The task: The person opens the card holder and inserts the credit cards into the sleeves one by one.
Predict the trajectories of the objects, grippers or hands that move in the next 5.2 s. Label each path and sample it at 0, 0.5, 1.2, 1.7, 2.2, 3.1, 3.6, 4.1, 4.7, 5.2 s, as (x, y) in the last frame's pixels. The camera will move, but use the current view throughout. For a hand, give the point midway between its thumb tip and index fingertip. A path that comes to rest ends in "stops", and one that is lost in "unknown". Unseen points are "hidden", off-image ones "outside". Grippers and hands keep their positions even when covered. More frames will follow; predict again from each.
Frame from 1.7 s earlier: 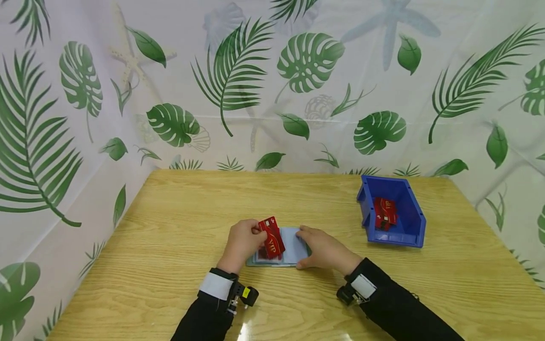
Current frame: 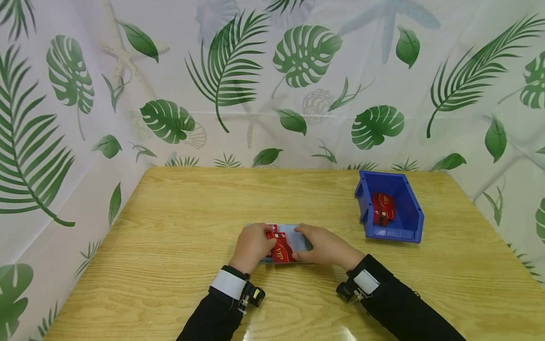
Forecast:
red VIP card: (280, 247) (284, 243) (290, 242) (291, 239) (294, 240) (291, 238) (291, 237) (291, 241) (289, 241) (283, 239)
left hand: (283, 230) (287, 224) (295, 225) (301, 229) (306, 233) (308, 233) (310, 237) (285, 226) (271, 233) (271, 234)
right hand: (300, 236) (300, 240) (300, 240) (301, 238) (303, 238) (304, 235) (302, 235) (302, 237) (299, 235) (293, 225)

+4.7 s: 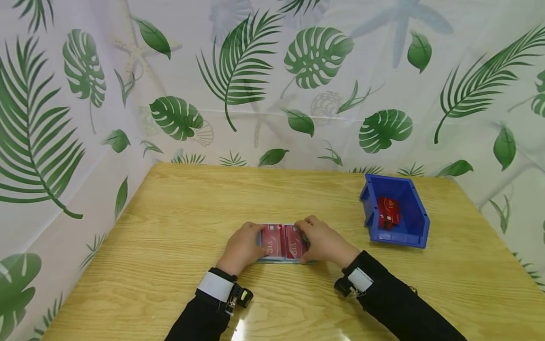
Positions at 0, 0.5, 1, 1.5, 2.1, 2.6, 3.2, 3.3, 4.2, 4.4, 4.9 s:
red VIP card: (293, 242) (288, 239) (282, 236) (285, 237) hidden hidden hidden hidden hidden hidden hidden
right hand: (304, 236) (298, 225) (294, 213) (295, 213) (283, 226) (279, 238) (281, 232) stops

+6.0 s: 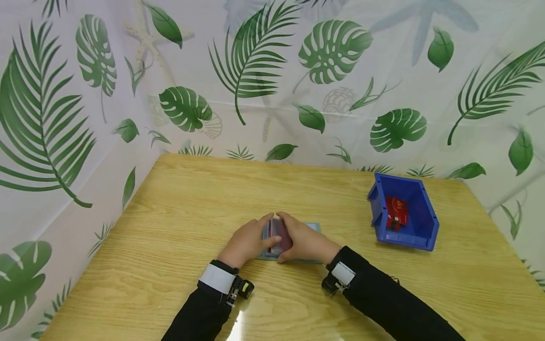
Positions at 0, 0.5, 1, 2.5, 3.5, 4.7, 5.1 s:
red VIP card: (397, 210) (397, 210) (394, 206) (363, 171) (303, 241) (287, 240) (282, 240)
right hand: (285, 229) (310, 207) (399, 198) (368, 181) (314, 226) (300, 223) (299, 221)

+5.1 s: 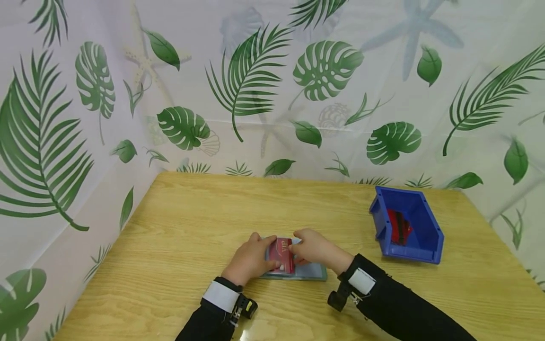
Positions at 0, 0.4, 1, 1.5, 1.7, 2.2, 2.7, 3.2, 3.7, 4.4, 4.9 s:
left hand: (286, 244) (283, 243) (275, 237) (272, 230) (275, 225) (302, 245) stops
right hand: (298, 235) (288, 234) (324, 247) (327, 243) (325, 242) (319, 240) (315, 245) stops

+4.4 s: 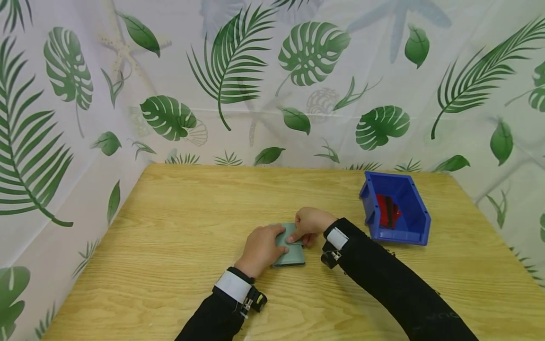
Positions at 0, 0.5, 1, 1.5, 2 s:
light green card holder: (288, 244) (289, 244) (287, 243) (274, 239) (197, 216)
blue plastic bin: (395, 208) (395, 208) (396, 208) (397, 208) (415, 210)
left hand: (294, 233) (295, 233) (306, 249) (291, 241) (220, 221)
right hand: (300, 230) (301, 231) (360, 189) (369, 189) (385, 195)

